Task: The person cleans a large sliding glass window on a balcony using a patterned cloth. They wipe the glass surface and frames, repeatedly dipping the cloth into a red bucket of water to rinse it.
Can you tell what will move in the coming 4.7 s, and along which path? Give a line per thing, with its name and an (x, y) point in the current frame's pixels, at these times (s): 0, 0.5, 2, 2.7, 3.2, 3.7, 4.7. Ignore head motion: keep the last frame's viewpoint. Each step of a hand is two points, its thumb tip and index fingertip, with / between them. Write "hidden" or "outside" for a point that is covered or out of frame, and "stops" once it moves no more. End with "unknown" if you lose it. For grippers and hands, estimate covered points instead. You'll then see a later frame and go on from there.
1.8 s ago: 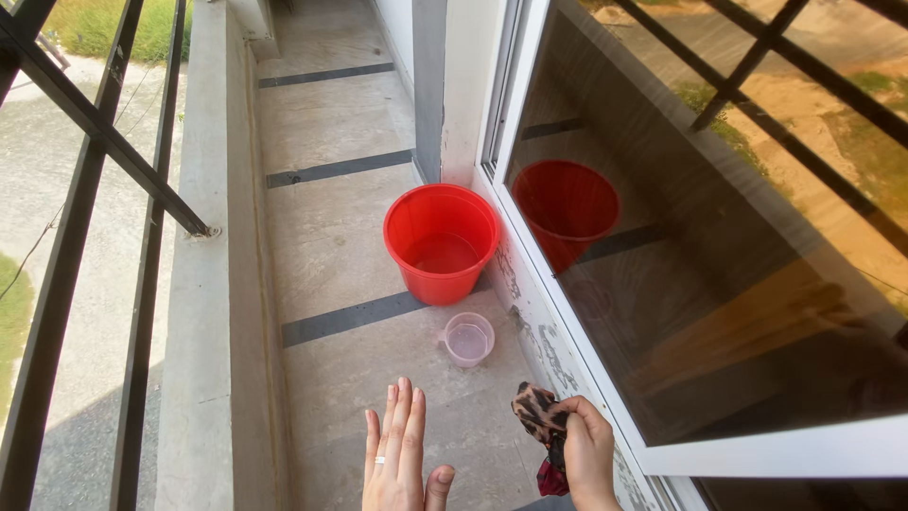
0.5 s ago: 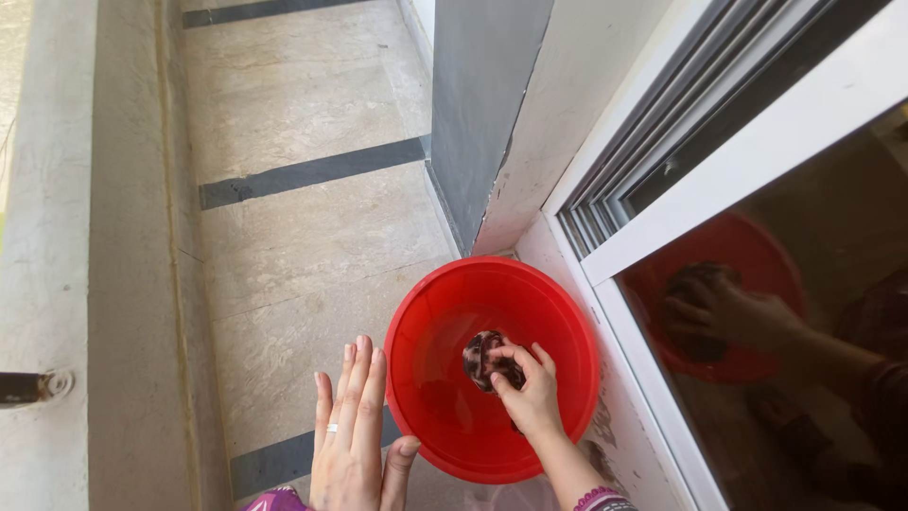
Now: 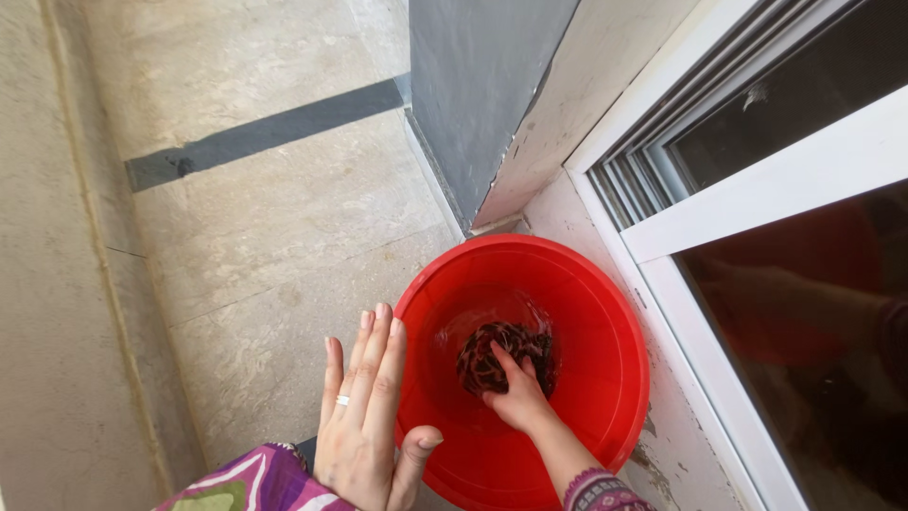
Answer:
dark patterned cloth: (504, 359) (512, 368) (535, 341) (599, 348) (628, 412) (638, 419) (652, 435)
left hand: (435, 428)/(387, 325) (430, 398)/(389, 316) (486, 343)/(457, 302) (584, 315)/(577, 298) (661, 436)/(581, 306) (556, 445)/(512, 354) outside/(541, 489)
right hand: (484, 394)/(499, 340) (459, 373)/(485, 361) (556, 345)/(525, 314) (676, 318)/(585, 302) (685, 339)/(578, 288) (665, 363)/(596, 309) (721, 383)/(679, 314)

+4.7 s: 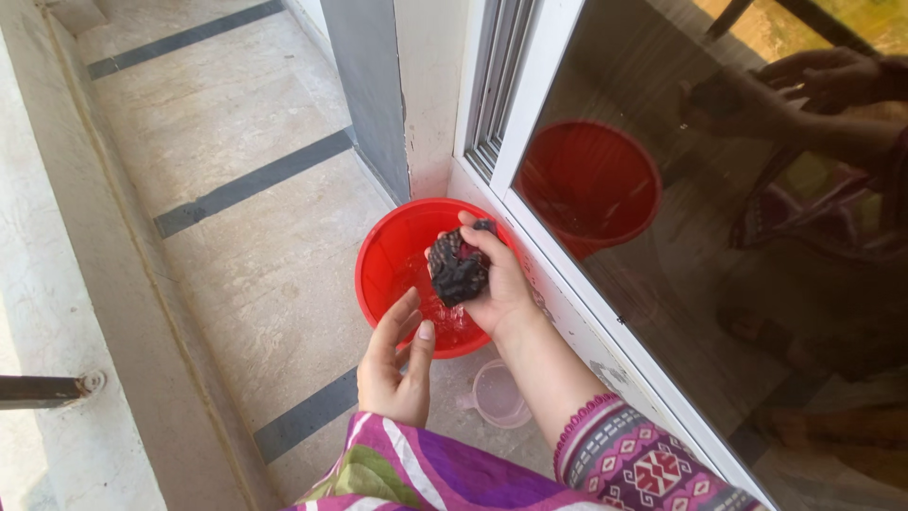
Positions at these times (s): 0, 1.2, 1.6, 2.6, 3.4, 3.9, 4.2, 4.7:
dark patterned cloth: (458, 265) outside outside (743, 495) outside outside outside outside
left hand: (426, 322)/(410, 291) outside outside outside outside outside outside outside
right hand: (467, 231)/(462, 215) outside outside outside/(746, 496) outside outside outside outside

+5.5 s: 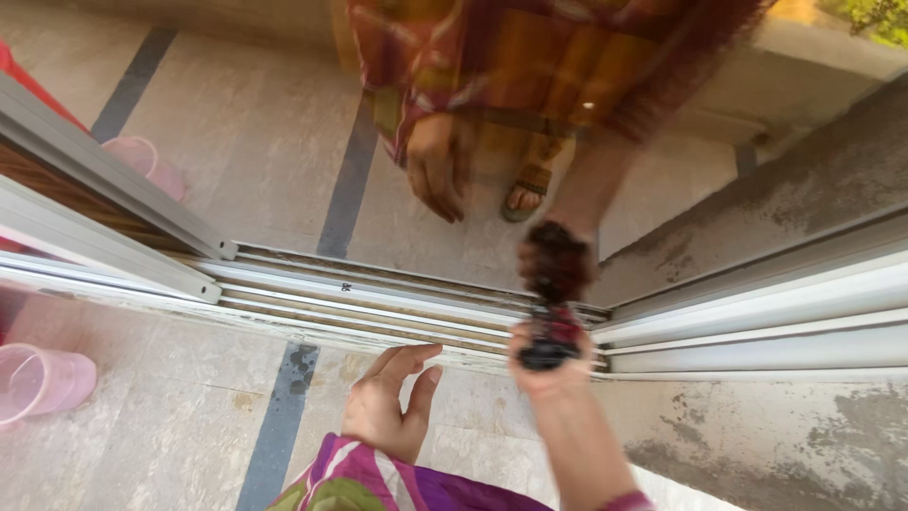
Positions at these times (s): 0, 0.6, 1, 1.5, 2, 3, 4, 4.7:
dark patterned cloth: (550, 341) (472, 340) (472, 332) (385, 327) (488, 346) (491, 326) (376, 293) (432, 340)
left hand: (435, 367)/(435, 346) (370, 357)/(360, 326) (358, 347)/(351, 317) (325, 347)/(319, 318) (353, 343)/(344, 309) (309, 341)/(273, 299) (289, 337)/(252, 299) (324, 330)/(283, 288)
right hand: (568, 317)/(547, 313) (494, 312)/(486, 305) (467, 357)/(490, 321) (393, 340)/(393, 315) (502, 354)/(490, 337) (458, 341)/(500, 307) (389, 304)/(376, 280) (451, 347)/(438, 331)

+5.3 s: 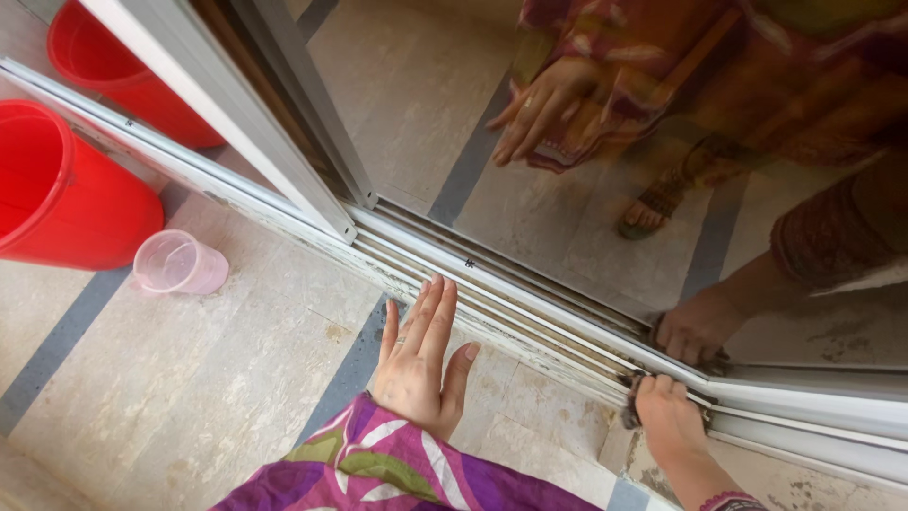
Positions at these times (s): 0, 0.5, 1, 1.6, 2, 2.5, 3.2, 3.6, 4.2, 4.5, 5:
dark patterned cloth: (650, 400) (629, 373) (516, 369) hidden hidden hidden hidden hidden hidden hidden hidden
left hand: (475, 342)/(448, 282) (456, 376)/(424, 302) outside unknown
right hand: (656, 411)/(655, 393) (617, 401)/(645, 375) (522, 373)/(519, 305) unknown

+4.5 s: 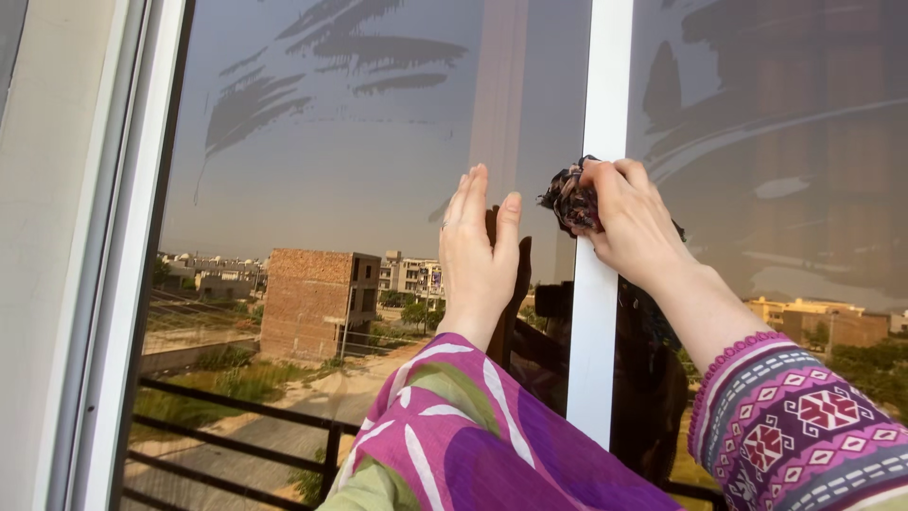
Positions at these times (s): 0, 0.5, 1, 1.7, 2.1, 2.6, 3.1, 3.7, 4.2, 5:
dark patterned cloth: (582, 199) (647, 100) outside outside outside outside outside outside outside outside
left hand: (512, 197)/(481, 168) (611, 52)/(599, 29) outside outside outside outside outside outside outside outside
right hand: (577, 227)/(585, 180) (630, 138)/(650, 87) (665, 23)/outside outside outside outside outside outside outside outside

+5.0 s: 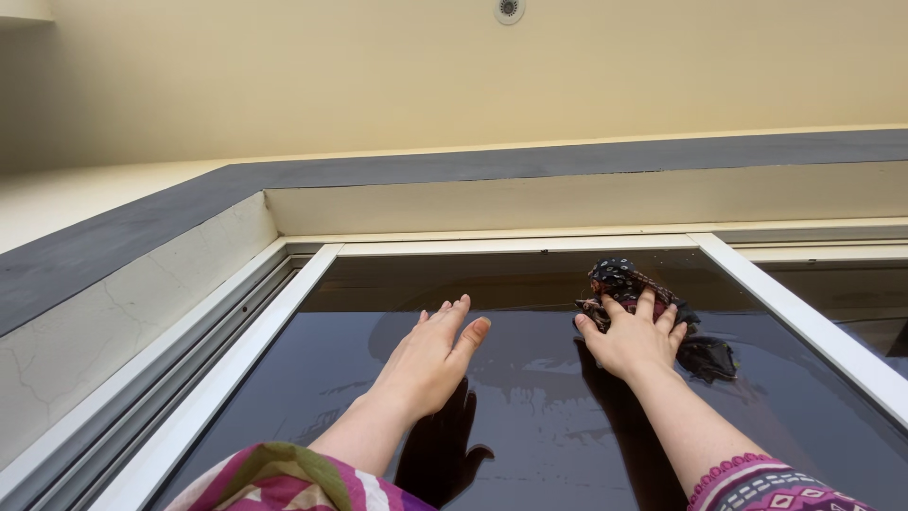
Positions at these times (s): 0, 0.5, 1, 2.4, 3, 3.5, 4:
dark patterned cloth: (636, 301) (564, 293) (473, 320) (717, 335) (495, 347) (346, 407) (354, 469)
left hand: (480, 321)/(459, 295) (467, 332)/(453, 306) (450, 338)/(439, 315) (518, 365)/(507, 345) (445, 390)/(425, 350) (346, 439)/(343, 396) outside/(315, 466)
right hand: (573, 315)/(599, 291) (518, 313)/(529, 288) (440, 360)/(444, 326) (690, 360)/(700, 331) (475, 378)/(480, 345) (322, 458)/(340, 408) outside/(336, 477)

